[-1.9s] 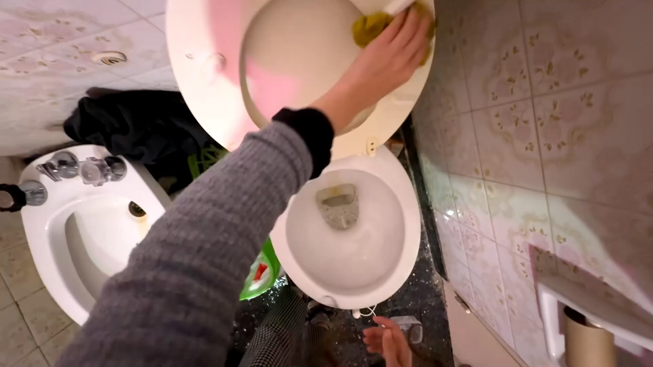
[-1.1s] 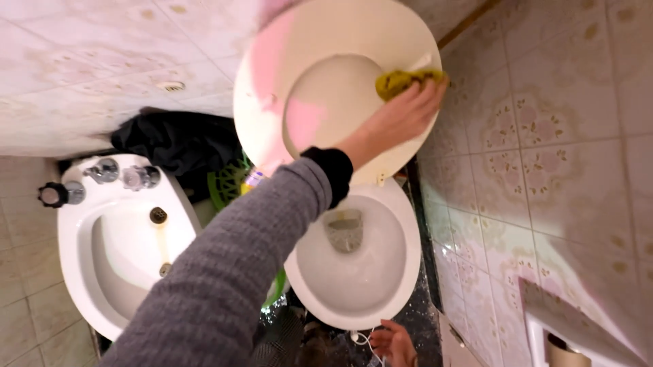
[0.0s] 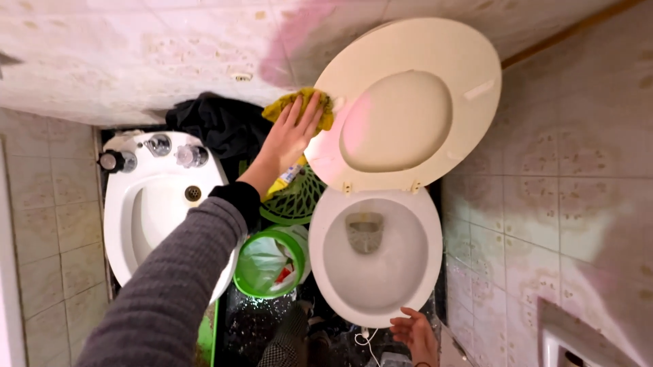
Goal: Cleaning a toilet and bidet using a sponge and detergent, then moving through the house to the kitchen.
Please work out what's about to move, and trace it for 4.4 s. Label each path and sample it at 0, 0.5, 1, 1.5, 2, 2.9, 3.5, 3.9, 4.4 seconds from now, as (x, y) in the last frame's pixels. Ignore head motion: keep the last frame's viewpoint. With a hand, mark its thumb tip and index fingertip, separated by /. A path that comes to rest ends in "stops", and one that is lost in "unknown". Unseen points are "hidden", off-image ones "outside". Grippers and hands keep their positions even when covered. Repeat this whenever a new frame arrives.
yellow cleaning cloth: (299, 108) (293, 153) (317, 192) (316, 182) (300, 172) (310, 105) (308, 108) (312, 186) (332, 201)
cream toilet seat ring: (402, 112) (402, 112) (402, 112) (402, 112) (402, 112) (406, 122) (400, 116) (375, 160) (375, 160)
left hand: (303, 134)/(319, 108) (291, 172)/(305, 152) (316, 181)/(309, 174) (318, 174)/(312, 173) (299, 187)/(312, 176) (329, 111)/(322, 85) (324, 95)/(311, 83) (319, 195)/(311, 173) (330, 220)/(344, 206)
right hand: (421, 320)/(405, 309) (415, 330)/(400, 319) (405, 327)/(389, 318) (408, 329)/(394, 320) (403, 326)/(387, 320) (427, 339)/(407, 329) (440, 353)/(419, 343) (415, 347)/(396, 339) (393, 340)/(379, 338)

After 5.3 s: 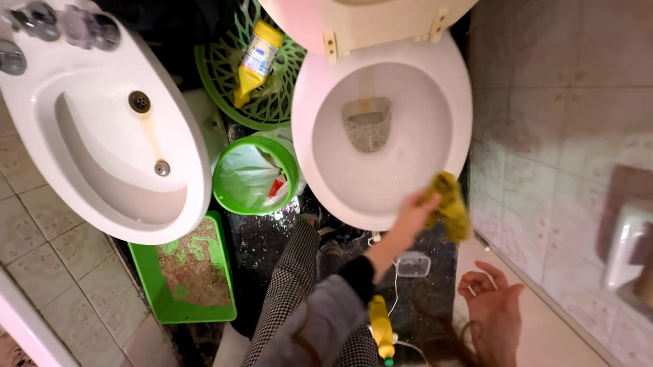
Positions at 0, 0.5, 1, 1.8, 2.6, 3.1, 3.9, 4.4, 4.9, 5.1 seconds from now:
yellow cleaning cloth: (449, 205) outside outside (294, 228) (338, 199) (332, 80) (390, 57) (408, 82) (455, 116) (448, 92)
cream toilet seat ring: (372, 15) (372, 15) outside (410, 166) (387, 144) stops
left hand: (435, 197)/(433, 191) outside outside (311, 248)/(331, 232) (346, 206)/(351, 188) (348, 101)/(336, 64) (392, 79)/(402, 45) (406, 101)/(424, 78) (449, 127)/(468, 118) (448, 123)/(467, 106)
right hand: (520, 283)/(475, 265) (474, 247)/(437, 239) (483, 244)/(442, 235) (564, 318)/(515, 290) (517, 301)/(470, 273) (482, 285)/(448, 266) (481, 280)/(456, 267) (484, 271)/(447, 251) (467, 280)/(451, 261) (496, 279)/(455, 258)

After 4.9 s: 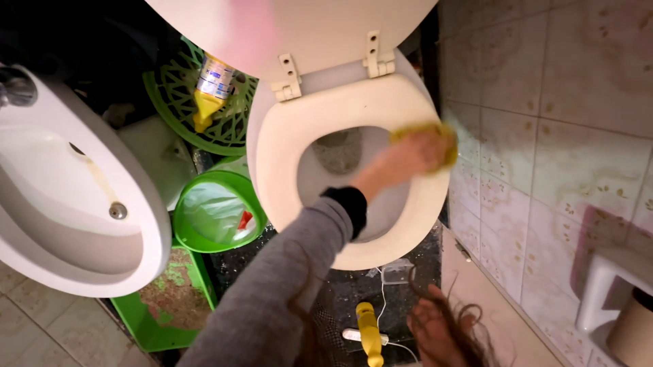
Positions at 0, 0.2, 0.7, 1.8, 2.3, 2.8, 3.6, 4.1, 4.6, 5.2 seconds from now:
yellow cleaning cloth: (426, 146) (417, 120) (347, 258) (281, 155) (368, 265) (383, 98) (249, 186) hidden outside (335, 19)
left hand: (420, 158)/(440, 148) (420, 154)/(438, 136) (344, 272)/(363, 261) (289, 178)/(298, 155) (366, 275)/(385, 268) (384, 126)/(397, 99) (258, 204)/(244, 181) unknown
right hand: (447, 318)/(432, 292) (477, 318)/(435, 291) (490, 324)/(445, 291) (467, 307)/(427, 281) (482, 319)/(438, 290) (455, 314)/(436, 290) (447, 278)/(405, 260) unknown

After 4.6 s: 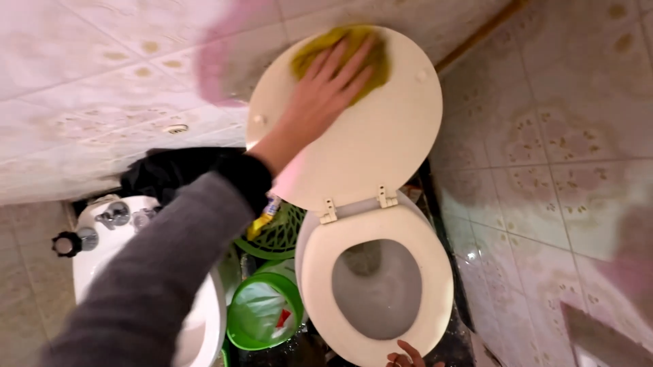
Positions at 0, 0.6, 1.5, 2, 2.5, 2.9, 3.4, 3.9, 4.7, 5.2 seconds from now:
yellow cleaning cloth: (342, 61) (357, 181) (406, 173) (419, 78) (302, 65) (237, 155) (240, 167) (255, 266) outside (324, 347)
cream toilet lid: (347, 117) (347, 117) (347, 117) (347, 117) (347, 117) (345, 114) (350, 120) (395, 221) (388, 310) (379, 280)
left hand: (344, 90)/(367, 61) (352, 200)/(372, 187) (395, 192)/(402, 186) (406, 112)/(428, 95) (307, 107)/(329, 82) (256, 161)/(237, 147) (256, 165)/(247, 146) (267, 287)/(260, 261) outside outside/(340, 349)
right hand: (444, 362)/(401, 341) (443, 361)/(402, 338) outside/(420, 344) (471, 361)/(420, 334) (486, 342)/(431, 317) (461, 321)/(412, 302) (467, 274)/(431, 261) (593, 346)/(547, 318) outside outside

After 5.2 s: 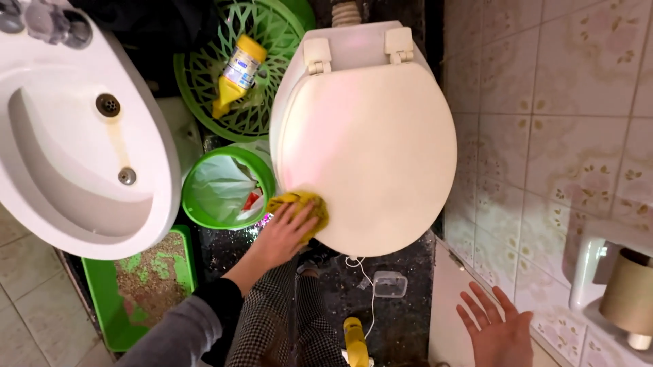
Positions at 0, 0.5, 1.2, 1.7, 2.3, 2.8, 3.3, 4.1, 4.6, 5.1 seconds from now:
yellow cleaning cloth: (300, 212) (337, 229) (341, 162) (338, 150) (357, 72) (361, 60) (308, 61) (296, 221) (159, 302) outside
left hand: (301, 238)/(318, 215) (333, 241)/(356, 232) (358, 173)/(372, 154) (350, 158)/(368, 137) (373, 67)/(368, 55) (355, 52)/(362, 36) (312, 63)/(319, 39) (281, 224)/(273, 208) outside/(59, 363) outside
right hand: (534, 312)/(495, 289) (499, 288)/(463, 266) (498, 280)/(466, 259) (498, 275)/(465, 258) (481, 262)/(446, 242) (501, 250)/(463, 233) (515, 234)/(471, 218) (400, 236)/(377, 225) (298, 309)/(299, 299) (148, 332)/(145, 301)

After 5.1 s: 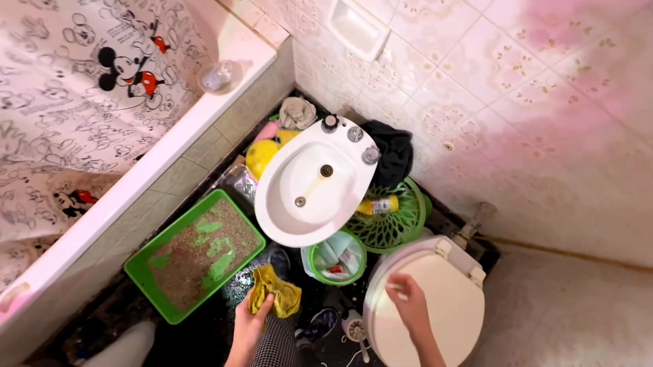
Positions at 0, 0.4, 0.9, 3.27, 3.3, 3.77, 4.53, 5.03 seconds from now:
yellow cleaning cloth: (274, 292) (293, 253) (297, 233) (300, 203) stops
black garment: (390, 151) (390, 151) (390, 151) (460, 315) (458, 315) (458, 308) (464, 301) (450, 325)
left hand: (271, 297)/(270, 286) (290, 243)/(289, 234) (300, 222)/(298, 210) (410, 350)/(415, 329) (410, 350)/(415, 329) (402, 317)/(408, 292) (350, 298)/(355, 287) (369, 320)/(374, 304)
right hand: (388, 289)/(393, 279) (395, 218)/(411, 209) (394, 165)/(414, 150) (451, 342)/(456, 336) (447, 340)/(451, 335) (433, 334)/(457, 320) (415, 306)/(428, 284) (415, 357)/(419, 346)

